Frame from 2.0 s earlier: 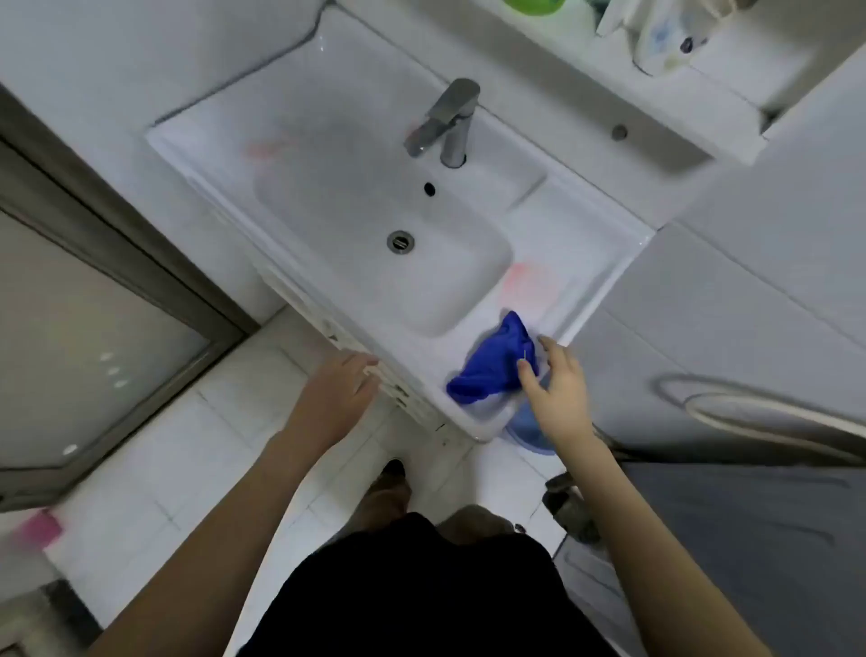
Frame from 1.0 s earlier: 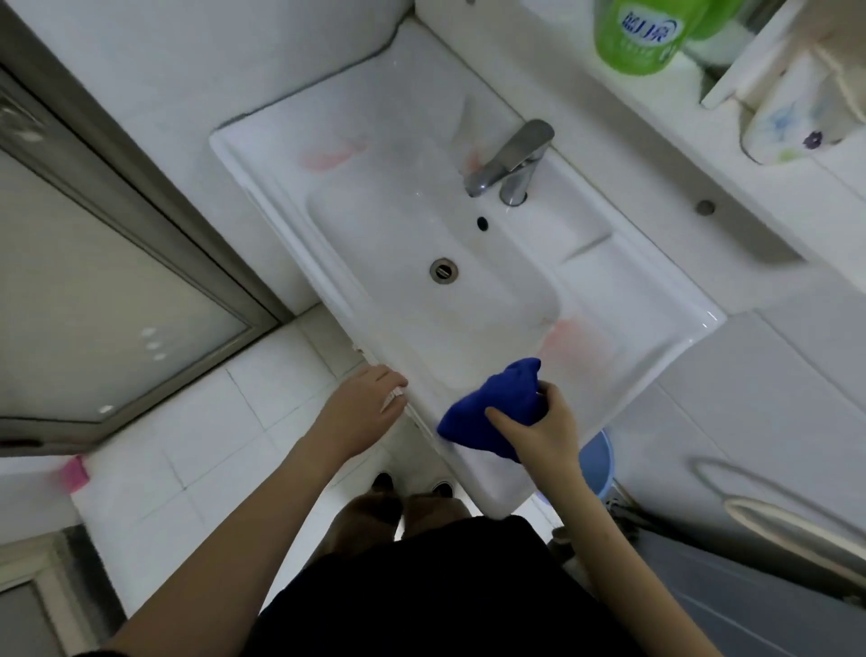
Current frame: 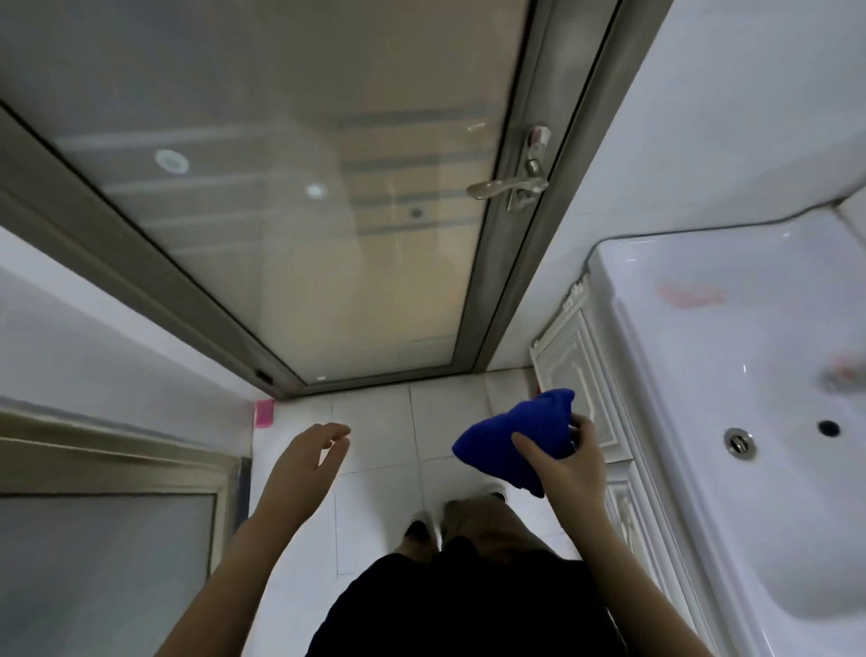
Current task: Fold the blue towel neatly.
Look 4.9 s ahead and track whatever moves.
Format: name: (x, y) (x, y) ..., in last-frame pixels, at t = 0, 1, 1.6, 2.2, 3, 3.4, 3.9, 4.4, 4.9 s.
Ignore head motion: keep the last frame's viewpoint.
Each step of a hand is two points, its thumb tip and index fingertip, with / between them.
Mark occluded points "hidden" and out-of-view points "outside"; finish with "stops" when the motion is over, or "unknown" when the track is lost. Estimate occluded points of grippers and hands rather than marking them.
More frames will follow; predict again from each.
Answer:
blue towel: (518, 439) (731, 434) (798, 450) (731, 454) (726, 438) (727, 435) stops
left hand: (343, 441)/(352, 432) (659, 346)/(644, 354) (749, 363)/(754, 368) (728, 411)/(721, 412) (725, 410)/(717, 406) (720, 404)/(717, 399) (731, 454)/(755, 445) (754, 409)/(752, 412) (731, 408)/(726, 401)
right hand: (516, 439)/(555, 411) (746, 427)/(778, 460) (819, 443)/(840, 481) (771, 474)/(759, 470) (752, 482)/(761, 479) (758, 467)/(765, 471) (742, 467)/(742, 470) (768, 448)/(768, 452) (768, 461)/(766, 466)

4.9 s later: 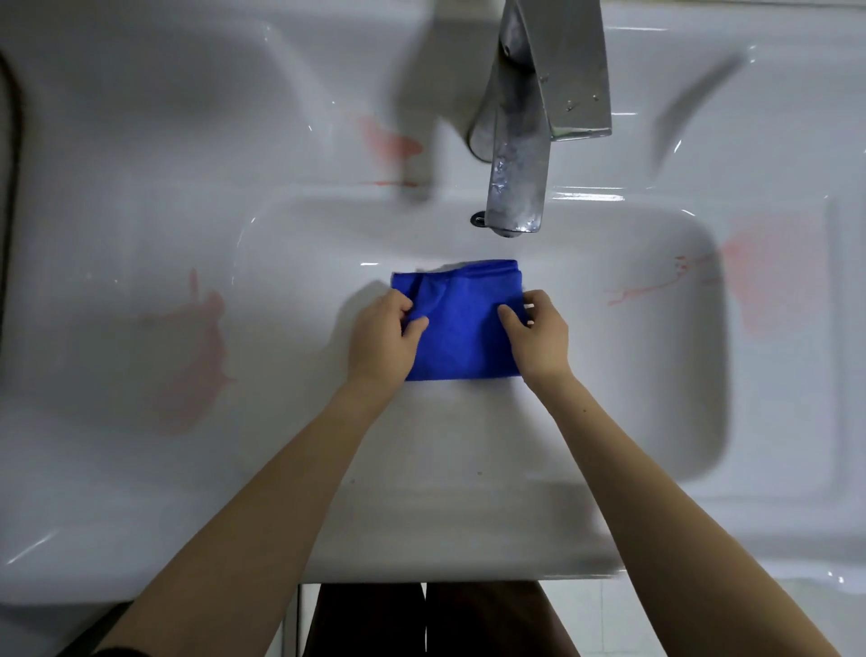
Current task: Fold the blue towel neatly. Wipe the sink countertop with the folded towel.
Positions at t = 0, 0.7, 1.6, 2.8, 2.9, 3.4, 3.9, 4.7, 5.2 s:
blue towel: (460, 322) (459, 320) (501, 318) (397, 379) (361, 395) (280, 402) (179, 214) (148, 277) (176, 385)
left hand: (421, 316)/(409, 312) (426, 326)/(414, 327) (484, 338)/(491, 303) (261, 474)/(287, 463) (207, 497)/(235, 473) (133, 542)/(141, 528) (127, 544)/(148, 510) (105, 548)/(138, 512) (118, 539)/(138, 518)
right hand: (506, 304)/(511, 301) (493, 325)/(519, 317) (526, 336)/(511, 327) (377, 374)/(401, 368) (340, 387)/(366, 382) (237, 393)/(287, 361) (145, 202)/(200, 200) (137, 287)/(143, 241) (176, 401)/(179, 352)

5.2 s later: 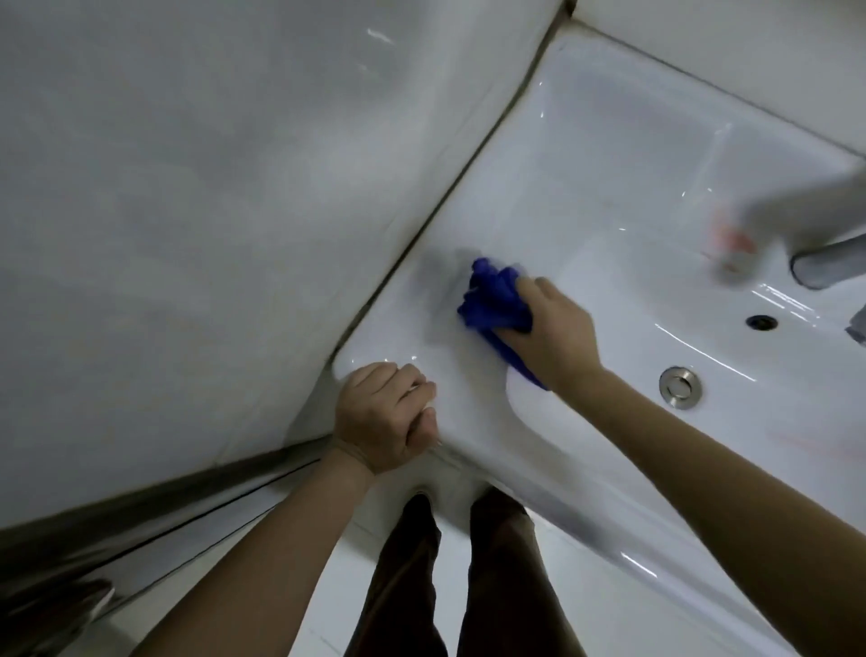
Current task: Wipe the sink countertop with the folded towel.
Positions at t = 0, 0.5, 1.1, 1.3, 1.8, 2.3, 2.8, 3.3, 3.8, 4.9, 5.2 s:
blue towel: (497, 313) (477, 336) (531, 225) (463, 274) (581, 171) (512, 206) (465, 279) (458, 352) (475, 410) (468, 427) (563, 478)
left hand: (429, 391)/(427, 386) (428, 392)/(422, 395) (426, 391)/(421, 397) (426, 395)/(426, 393) (427, 391)/(429, 384) (429, 391)/(429, 383) (428, 392)/(426, 387) (426, 393)/(416, 400) (409, 400)/(409, 399) (407, 402)/(403, 408) (407, 401)/(403, 409)
right hand: (493, 323)/(511, 292) (473, 341)/(493, 322) (527, 215)/(546, 216) (454, 280)/(478, 267) (582, 176)/(603, 156) (509, 207)/(530, 191) (459, 286)/(480, 270) (454, 361)/(473, 343) (471, 401)/(482, 413) (461, 417)/(481, 447) (562, 461)/(571, 497)

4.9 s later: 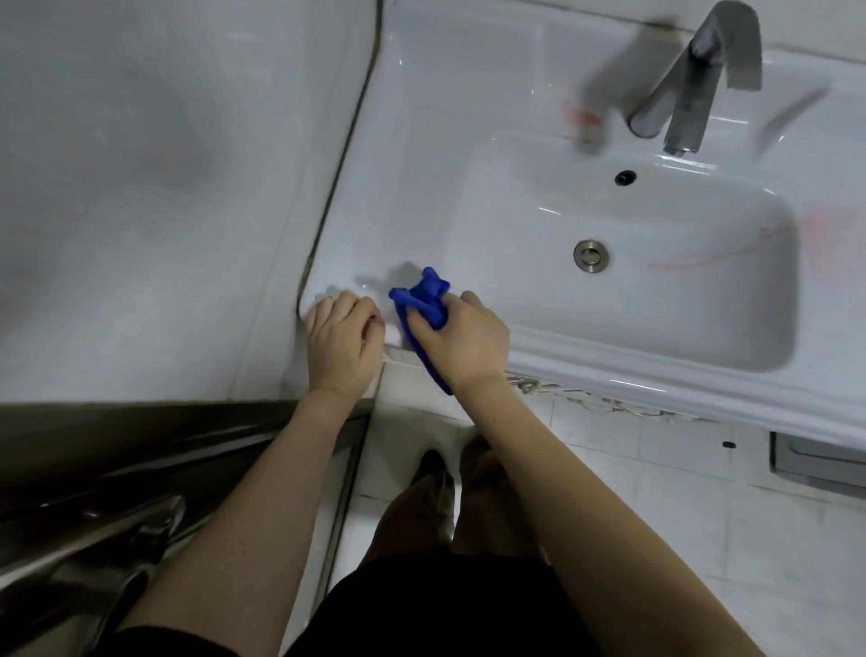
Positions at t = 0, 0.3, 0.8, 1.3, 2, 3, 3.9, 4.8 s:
blue towel: (422, 317) (506, 329) (496, 326) (574, 346) (591, 351) (675, 370) (807, 397) (791, 393)
left hand: (370, 319)/(369, 327) (370, 319)/(369, 328) (371, 318)/(370, 326) (372, 321)/(370, 330) (538, 356)/(529, 351) (545, 367)/(532, 360) stops
right hand: (414, 309)/(438, 329) (501, 316)/(518, 342) (496, 315)/(509, 337) (575, 331)/(584, 356) (593, 335)/(598, 353) (675, 355)/(689, 376) (809, 382)/(820, 405) (795, 380)/(802, 402)

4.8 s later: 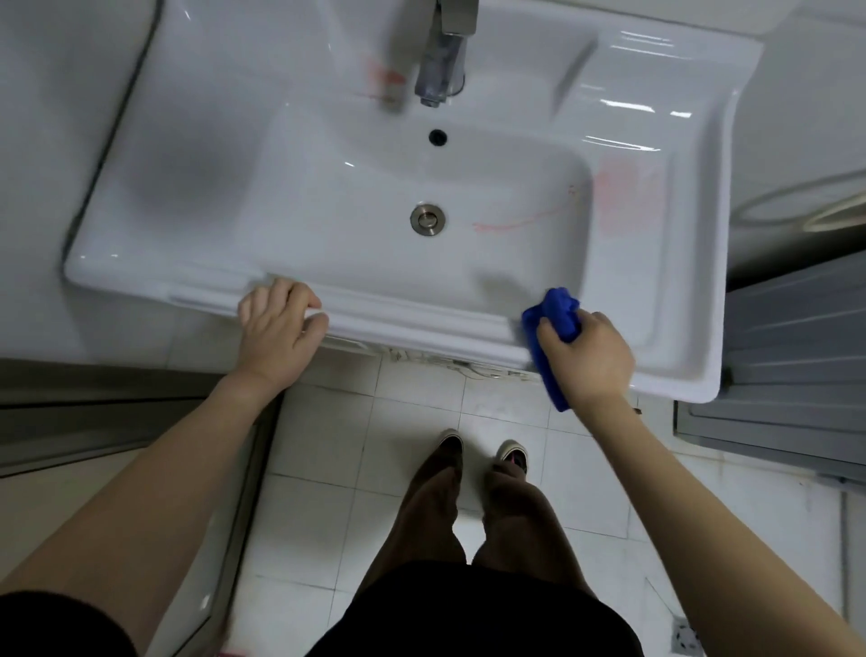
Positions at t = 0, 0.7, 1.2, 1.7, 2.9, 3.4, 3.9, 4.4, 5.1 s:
blue towel: (551, 336) (545, 334) (531, 333) (576, 344) (688, 324) (693, 307) (701, 289) (709, 186) (715, 217)
left hand: (316, 317)/(311, 310) (316, 317)/(311, 312) (486, 332)/(480, 330) (506, 357)/(496, 353) (517, 337)/(505, 353) (520, 338)/(508, 352) (518, 337)/(505, 353) (518, 339)/(502, 349) (680, 328)/(653, 334)
right hand: (552, 323)/(561, 344) (545, 321)/(552, 334) (534, 317)/(540, 338) (581, 330)/(587, 351) (682, 323)/(703, 325) (683, 301)/(707, 310) (690, 279)/(716, 294) (700, 179)/(716, 192) (705, 204)/(732, 212)

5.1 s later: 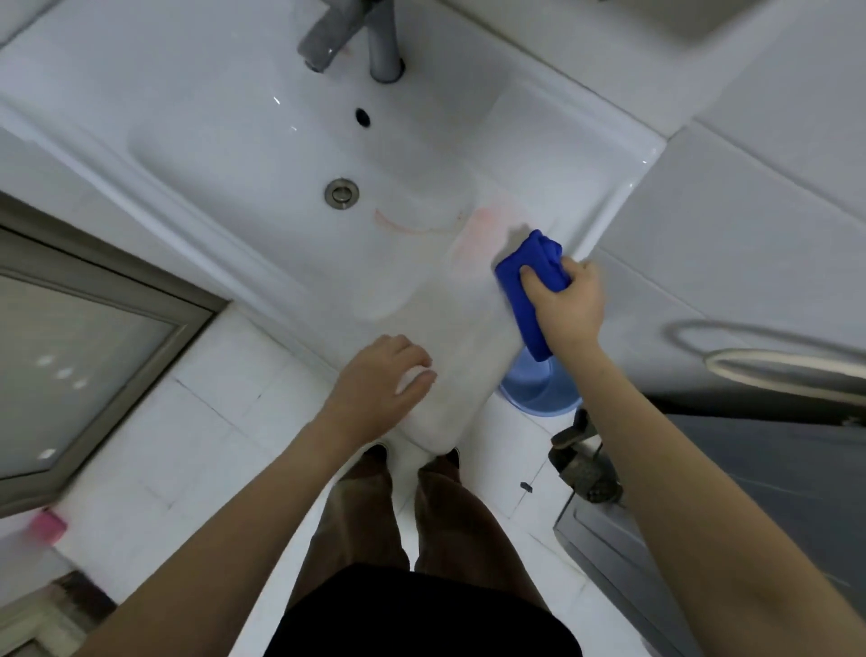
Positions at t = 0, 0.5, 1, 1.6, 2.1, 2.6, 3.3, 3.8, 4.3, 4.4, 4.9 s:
blue towel: (530, 284) (531, 285) (563, 245) (562, 252) (487, 207) (477, 219) (411, 315) (442, 274) (438, 269) (467, 223) (474, 218)
left hand: (431, 370)/(424, 369) (444, 400)/(432, 406) (439, 392)/(426, 404) (422, 405)/(422, 407) (358, 343)/(352, 349) (351, 346)/(342, 349) (345, 348)/(327, 347) stops
right hand: (528, 268)/(544, 286) (527, 269)/(542, 285) (556, 231)/(572, 249) (553, 239)/(574, 257) (478, 203)/(494, 178) (468, 211)/(489, 199) (411, 319)/(428, 297) (444, 277)/(462, 267) (439, 272)/(458, 259) (464, 224)/(482, 215) (471, 215)/(491, 207)

